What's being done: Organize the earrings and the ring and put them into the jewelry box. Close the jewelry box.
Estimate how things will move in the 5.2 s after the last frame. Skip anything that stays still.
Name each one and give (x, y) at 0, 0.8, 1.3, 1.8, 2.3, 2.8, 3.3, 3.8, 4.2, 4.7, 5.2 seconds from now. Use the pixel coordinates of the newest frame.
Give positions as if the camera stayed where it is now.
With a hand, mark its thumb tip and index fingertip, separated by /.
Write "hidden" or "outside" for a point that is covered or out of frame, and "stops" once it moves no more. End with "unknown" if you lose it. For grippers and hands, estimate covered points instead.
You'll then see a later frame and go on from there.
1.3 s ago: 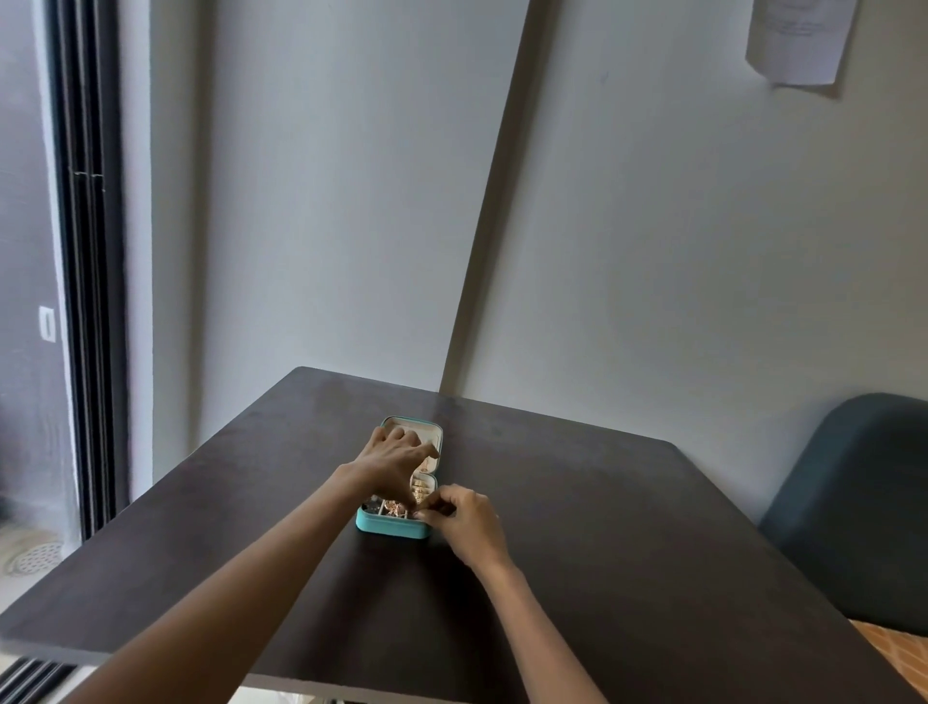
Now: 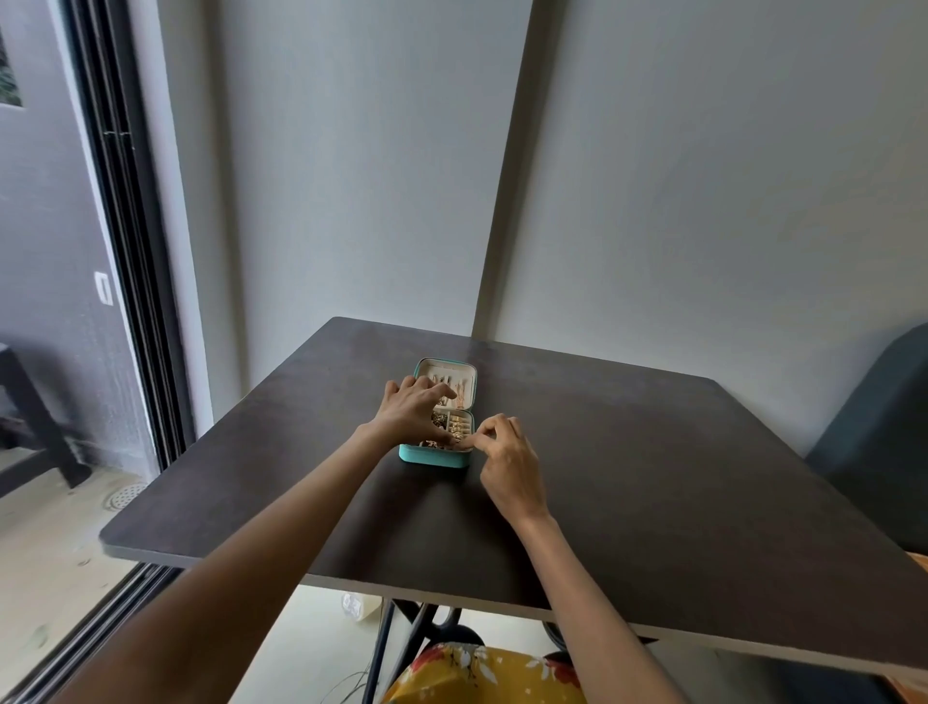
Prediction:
turquoise jewelry box: (439, 427) (439, 427) (453, 419) (516, 413) (522, 417) (524, 426) (528, 417) (544, 393) (542, 395) (541, 396) (551, 385)
left hand: (456, 434)/(452, 388) (441, 404)/(432, 374) (427, 399)/(428, 395) (485, 401)/(483, 385) (484, 408)/(488, 390) (495, 444)/(498, 398) (523, 455)/(500, 403) (532, 428)/(514, 392) (490, 397)/(507, 391) (498, 395)/(507, 388) (527, 420)/(529, 409)
right hand: (489, 447)/(468, 443) (506, 435)/(487, 420) (488, 407)/(474, 408) (537, 406)/(531, 387) (542, 409)/(542, 395) (555, 426)/(545, 405) (551, 410)/(550, 402) (532, 424)/(555, 393) (533, 431)/(557, 392) (534, 431)/(557, 394) (529, 419)/(562, 391)

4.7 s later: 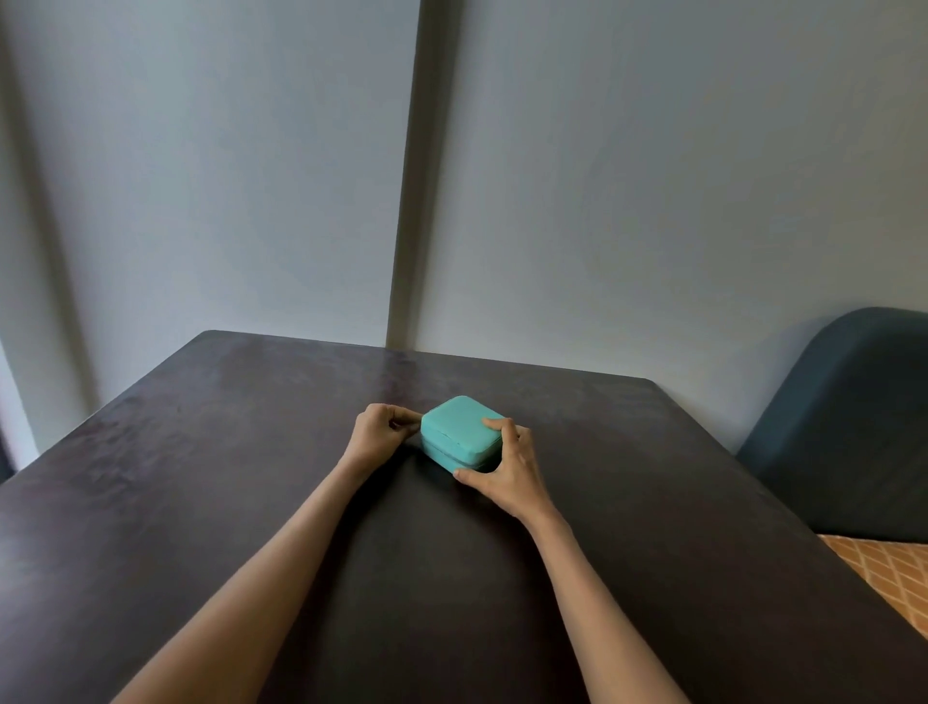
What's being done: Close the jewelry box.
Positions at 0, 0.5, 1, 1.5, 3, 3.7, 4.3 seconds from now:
turquoise jewelry box: (461, 433) (472, 419) (476, 422) (478, 421) (486, 415) (480, 418) (372, 368)
left hand: (412, 428)/(422, 418) (446, 461)/(448, 448) (456, 452)/(444, 441) (477, 449)/(476, 428) (506, 431)/(493, 425) (474, 412)/(451, 391) (364, 384)/(349, 356)
right hand: (455, 474)/(483, 423) (449, 458)/(489, 417) (461, 465)/(461, 455) (506, 454)/(507, 430) (524, 414)/(525, 413) (490, 419)/(510, 406) (379, 386)/(396, 359)

